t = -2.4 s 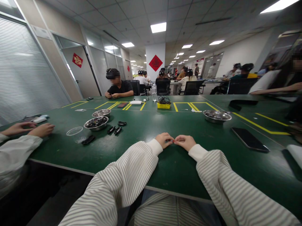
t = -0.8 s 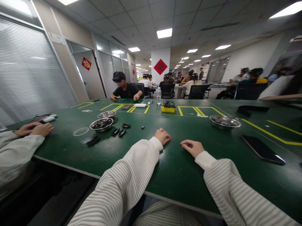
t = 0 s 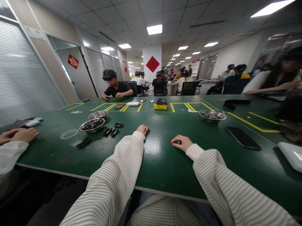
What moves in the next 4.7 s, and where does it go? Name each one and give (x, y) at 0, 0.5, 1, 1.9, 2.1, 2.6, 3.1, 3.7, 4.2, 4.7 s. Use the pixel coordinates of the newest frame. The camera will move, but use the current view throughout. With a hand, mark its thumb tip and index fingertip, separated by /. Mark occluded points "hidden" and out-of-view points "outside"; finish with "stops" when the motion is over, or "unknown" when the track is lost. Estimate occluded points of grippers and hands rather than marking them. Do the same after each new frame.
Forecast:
small black part with metal tip: (148, 131) (168, 140) (169, 139) (135, 123) (135, 123) (134, 124) (133, 125) (143, 130) (152, 135) (163, 140)
left hand: (147, 131)/(150, 130) (169, 143)/(172, 140) (170, 143)/(172, 139) (136, 124)/(136, 122) (136, 125)/(136, 123) (137, 125)/(137, 123) (162, 137)/(162, 135) (143, 128)/(143, 123) (153, 134)/(155, 136) (166, 143)/(166, 141)

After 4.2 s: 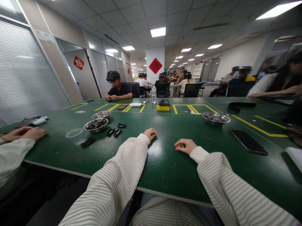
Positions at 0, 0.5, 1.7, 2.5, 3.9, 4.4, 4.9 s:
small black part with metal tip: (154, 136) (165, 142) (168, 141) hidden hidden (139, 125) (140, 126)
small orange plastic cap: (176, 148) (173, 145) (173, 142) hidden hidden hidden (175, 147)
left hand: (155, 135)/(157, 137) (168, 144)/(169, 142) (172, 144)/(172, 141) (165, 137)/(167, 134) (146, 128)/(147, 129) (172, 143)/(174, 142) (142, 128)/(141, 124)
right hand: (176, 149)/(175, 147) (173, 146)/(172, 143) (175, 143)/(173, 141) (175, 144)/(171, 140) (175, 144)/(173, 144) (178, 141)/(175, 141) (175, 147)/(175, 145)

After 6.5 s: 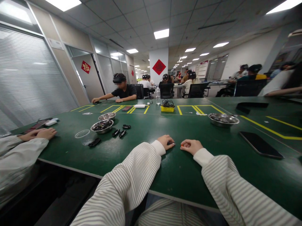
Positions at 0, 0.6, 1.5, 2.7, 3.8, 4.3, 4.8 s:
small black part with metal tip: (170, 143) (171, 143) (174, 142) (142, 125) hidden (140, 126) (141, 127)
left hand: (174, 146)/(173, 144) (175, 146)/(174, 144) (177, 145)/(177, 142) (144, 126)/(144, 126) (150, 129)/(150, 128) (182, 150)/(178, 147) (143, 129)/(142, 126)

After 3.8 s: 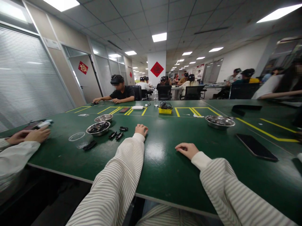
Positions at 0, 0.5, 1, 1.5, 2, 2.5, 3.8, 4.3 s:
small black part with metal tip: hidden (138, 128) (138, 129) (158, 137) (172, 145) (172, 146) hidden hidden
left hand: (148, 131)/(147, 130) (180, 153)/(176, 150) (140, 131)/(140, 128) (158, 140)/(160, 138) (173, 148)/(175, 145) (175, 148)/(176, 146) (143, 129)/(144, 126) (146, 129)/(147, 129)

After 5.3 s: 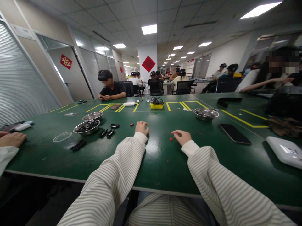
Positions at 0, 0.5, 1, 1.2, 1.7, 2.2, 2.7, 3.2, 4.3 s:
small black part with metal tip: (132, 124) (137, 128) (158, 138) (161, 140) (161, 141) (160, 140) (163, 140) (163, 140) hidden
small orange plastic cap: (171, 139) (171, 140) (168, 140) (169, 140) (166, 144) (167, 141) (167, 140) (168, 140) (140, 122)
left hand: (147, 129)/(147, 127) (138, 128)/(139, 127) (159, 141)/(160, 138) (162, 144)/(164, 141) (164, 144)/(165, 141) (164, 143)/(164, 141) (165, 142)/(165, 139) (166, 142)/(167, 139) (133, 125)/(132, 122)
right hand: (175, 135)/(172, 135) (171, 141)/(170, 140) (170, 142)/(167, 142) (170, 142)/(168, 140) (169, 142)/(167, 142) (168, 142)/(168, 142) (168, 141)/(168, 140) (168, 141)/(168, 141) (168, 142)/(168, 144)

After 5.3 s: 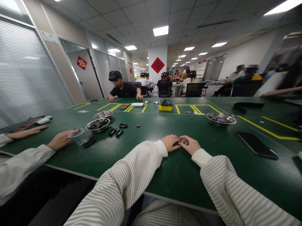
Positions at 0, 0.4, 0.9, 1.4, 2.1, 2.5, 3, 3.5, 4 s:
small black part with metal tip: (138, 126) (147, 131) (160, 137) (168, 144) (169, 142) (172, 142) (173, 143) (174, 145) (142, 123)
left hand: (179, 147)/(180, 143) (143, 127)/(142, 124) (161, 138)/(163, 135) (170, 146)/(172, 144) (172, 145)/(173, 143) (174, 145)/(175, 142) (175, 145)/(176, 142) (175, 147)/(177, 143) (144, 124)/(144, 124)
right hand: (179, 143)/(179, 141) (179, 145)/(179, 144) (179, 145)/(176, 144) (177, 147)/(176, 147) (177, 147)/(176, 145) (177, 146)/(176, 143) (178, 144)/(177, 143) (177, 144)/(177, 144) (177, 145)/(177, 147)

